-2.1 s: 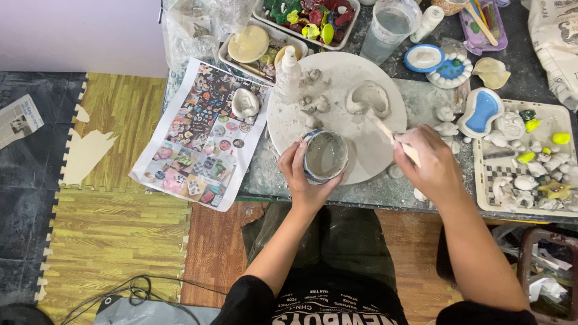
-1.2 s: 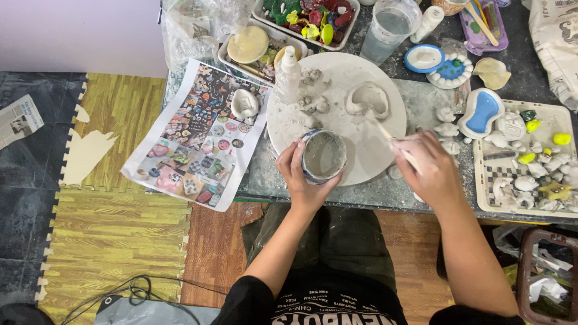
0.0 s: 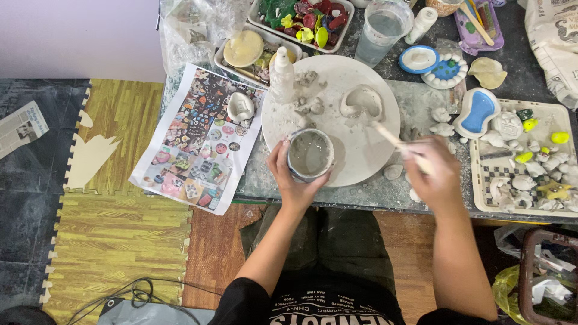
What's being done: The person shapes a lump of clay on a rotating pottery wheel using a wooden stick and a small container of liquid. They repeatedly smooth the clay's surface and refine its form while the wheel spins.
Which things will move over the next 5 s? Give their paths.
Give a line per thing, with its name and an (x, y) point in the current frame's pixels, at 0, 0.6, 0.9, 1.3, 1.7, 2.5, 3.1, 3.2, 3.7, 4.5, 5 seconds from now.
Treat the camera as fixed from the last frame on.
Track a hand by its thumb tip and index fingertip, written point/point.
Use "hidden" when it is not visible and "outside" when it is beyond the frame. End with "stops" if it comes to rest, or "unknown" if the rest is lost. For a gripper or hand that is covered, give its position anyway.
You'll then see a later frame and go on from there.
small cup of grey clay slip: (311, 154) (317, 158) (317, 158) (320, 159) (324, 162) (326, 163) (326, 162) (327, 162) (326, 162) (340, 170) (339, 170)
wooden sculpting stick: (402, 147) (388, 136) (367, 134) (364, 131) (355, 129) (376, 108) (386, 102) (368, 103) (375, 128) (356, 103) (372, 114)
left hand: (327, 170)/(288, 143) (334, 174)/(292, 147) (334, 173)/(292, 147) (335, 173)/(295, 148) (340, 177)/(301, 150) (341, 177)/(304, 151) (342, 178)/(303, 151) (342, 178)/(302, 151) (341, 177)/(303, 150) (353, 187)/(318, 158) (357, 185)/(317, 156)
right hand: (405, 153)/(405, 151) (383, 138)/(384, 132) (370, 141)/(368, 138) (374, 142)/(367, 140) (357, 137)/(358, 132) (381, 99)/(380, 109) (393, 89)/(391, 99) (375, 98)/(376, 101) (375, 133)/(376, 127) (353, 106)/(359, 100) (372, 121)/(378, 117)

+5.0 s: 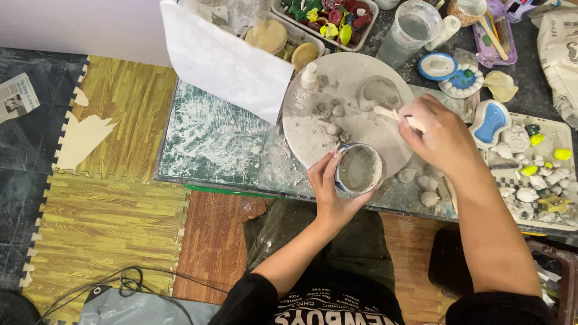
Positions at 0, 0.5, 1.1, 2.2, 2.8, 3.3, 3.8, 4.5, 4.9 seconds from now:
small cup of grey clay slip: (358, 170) (340, 155) (335, 153) (409, 96) (318, 139) (251, 142) (258, 139) (275, 133) (275, 133)
wooden sculpting stick: (397, 116) (402, 126) (395, 127) (417, 169) (412, 168) (410, 169) (419, 165) (401, 143) (404, 135)
left hand: (372, 187)/(338, 155) (354, 173)/(316, 139) (347, 170)/(309, 136) (392, 126)/(378, 62) (322, 159)/(288, 114) (274, 150)/(221, 130) (274, 145)/(230, 126) (334, 126)/(340, 103) (376, 64)/(372, 61)
right hand: (397, 123)/(404, 120) (400, 132)/(397, 125) (405, 140)/(398, 134) (422, 176)/(422, 165) (417, 176)/(418, 166) (414, 176)/(414, 165) (421, 172)/(424, 161) (397, 144)/(397, 137) (403, 135)/(401, 131)

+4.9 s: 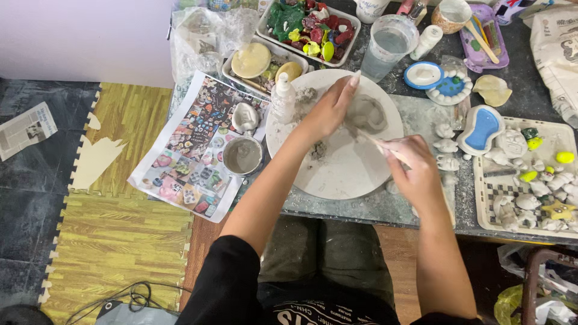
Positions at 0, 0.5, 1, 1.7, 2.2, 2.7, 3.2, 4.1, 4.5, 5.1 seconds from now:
wooden sculpting stick: (385, 148) (396, 146) (372, 148) (381, 144) (387, 142) (383, 148) (432, 136) (408, 138) (396, 114) (352, 113)
kidney-shaped grey clay dish: (367, 115) (367, 115) (367, 115) (367, 115) (367, 115) (367, 115) (367, 136) (343, 155) (334, 158) (340, 158)
clay-smeared white spray bottle: (283, 98) (283, 98) (283, 98) (283, 98) (283, 98) (283, 98) (310, 67) (364, 63) (393, 68) (372, 69)
left hand: (351, 82)/(352, 78) (352, 73)/(356, 77) (351, 69)/(357, 79) (357, 70)/(366, 88) (359, 70)/(367, 90) (362, 70)/(367, 90) (374, 73)/(379, 97) (304, 154)/(306, 130) (297, 146)/(299, 126) (304, 154)/(305, 130)
right hand: (384, 148)/(381, 144) (395, 150)/(394, 141) (381, 158)/(378, 146) (398, 156)/(387, 148) (397, 153)/(387, 142) (397, 162)/(387, 154) (433, 154)/(429, 143) (394, 131)/(396, 129) (388, 113)/(385, 111) (341, 118)/(348, 123)

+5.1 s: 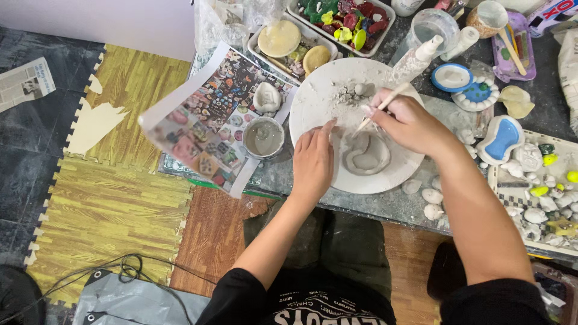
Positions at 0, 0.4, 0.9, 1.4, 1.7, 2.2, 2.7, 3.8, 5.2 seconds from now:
wooden sculpting stick: (382, 107) (369, 107) (368, 108) (367, 107) (358, 103) (373, 101) (400, 106) (463, 170) (399, 149)
kidney-shaped grey clay dish: (366, 153) (367, 153) (363, 155) (361, 152) (361, 152) (361, 152) (361, 152) (393, 140) (395, 112)
clay-smeared white spray bottle: (413, 63) (414, 62) (417, 68) (421, 67) (421, 67) (421, 67) (421, 67) (377, 41) (323, 73)
left hand: (326, 144)/(332, 120) (331, 148)/(337, 123) (311, 138)/(305, 108) (312, 135)/(312, 107) (312, 136)/(313, 109) (311, 136)/(313, 109) (312, 134)/(313, 110) (345, 163)/(337, 136) (366, 165)/(354, 126)
right hand: (371, 112)/(375, 117) (361, 108)/(364, 114) (360, 109)/(365, 118) (359, 109)/(364, 117) (353, 107)/(357, 113) (366, 106)/(370, 112) (394, 104)/(395, 111) (463, 160)/(464, 164) (396, 143)/(400, 149)

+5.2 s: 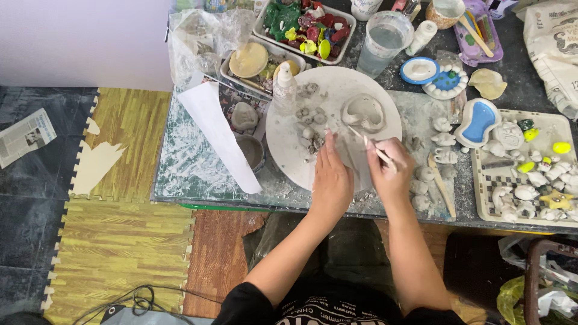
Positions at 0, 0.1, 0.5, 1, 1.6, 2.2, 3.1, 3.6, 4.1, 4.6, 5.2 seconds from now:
wooden sculpting stick: (373, 149) (367, 145) (366, 145) (366, 138) (392, 151) (366, 104) (373, 127) (379, 121) (392, 116) (438, 123) (358, 153)
kidney-shaped grey clay dish: (363, 114) (365, 115) (365, 115) (365, 115) (365, 115) (356, 118) (364, 117) (364, 117) (364, 117) (365, 132) (352, 147)
clay-smeared white spray bottle: (284, 88) (286, 89) (286, 89) (286, 89) (286, 89) (284, 85) (288, 84) (288, 84) (288, 84) (296, 76) (317, 61)
left hand: (344, 168)/(326, 132) (349, 167)/(323, 132) (351, 159)/(324, 122) (352, 138)/(327, 108) (336, 155)/(322, 118) (341, 165)/(331, 131) (339, 164)/(331, 130) (339, 164)/(332, 129) (339, 164)/(332, 129) (323, 160)/(329, 131) (354, 145)/(363, 132)
right hand: (369, 143)/(374, 149) (364, 142)/(369, 146) (363, 141)/(368, 146) (364, 135)/(370, 142) (386, 143)/(388, 150) (358, 104)/(368, 104) (373, 129)/(375, 128) (376, 127)/(377, 122) (385, 122)/(385, 114) (428, 122)/(431, 123) (372, 184)/(359, 152)

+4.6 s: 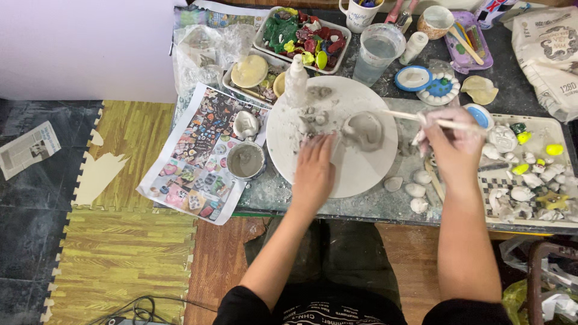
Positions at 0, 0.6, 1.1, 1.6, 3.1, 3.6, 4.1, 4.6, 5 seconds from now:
wooden sculpting stick: (432, 121) (356, 151) (381, 163) (358, 115) (355, 148) (356, 146) (397, 160) (386, 132) (352, 118)
kidney-shaped grey clay dish: (363, 132) (351, 144) (351, 144) (351, 144) (351, 144) (351, 144) (351, 144) (353, 149) (352, 149)
clay-smeared white spray bottle: (295, 81) (315, 66) (315, 66) (315, 66) (315, 66) (315, 66) (315, 66) (335, 62) (336, 62)
left hand: (324, 161)/(328, 132) (353, 143)/(361, 131) (373, 172)/(374, 144) (333, 162)/(324, 136) (331, 163)/(323, 132) (331, 162)/(323, 133) (329, 161)/(323, 132) (317, 154)/(317, 126) (318, 154)/(320, 127)
right hand: (422, 120)/(425, 121) (372, 181)/(358, 150) (379, 167)/(381, 161) (354, 120)/(358, 117) (357, 155)/(352, 144) (356, 152)/(358, 145) (387, 163)/(384, 159) (380, 138)/(376, 134) (346, 126)/(348, 125)

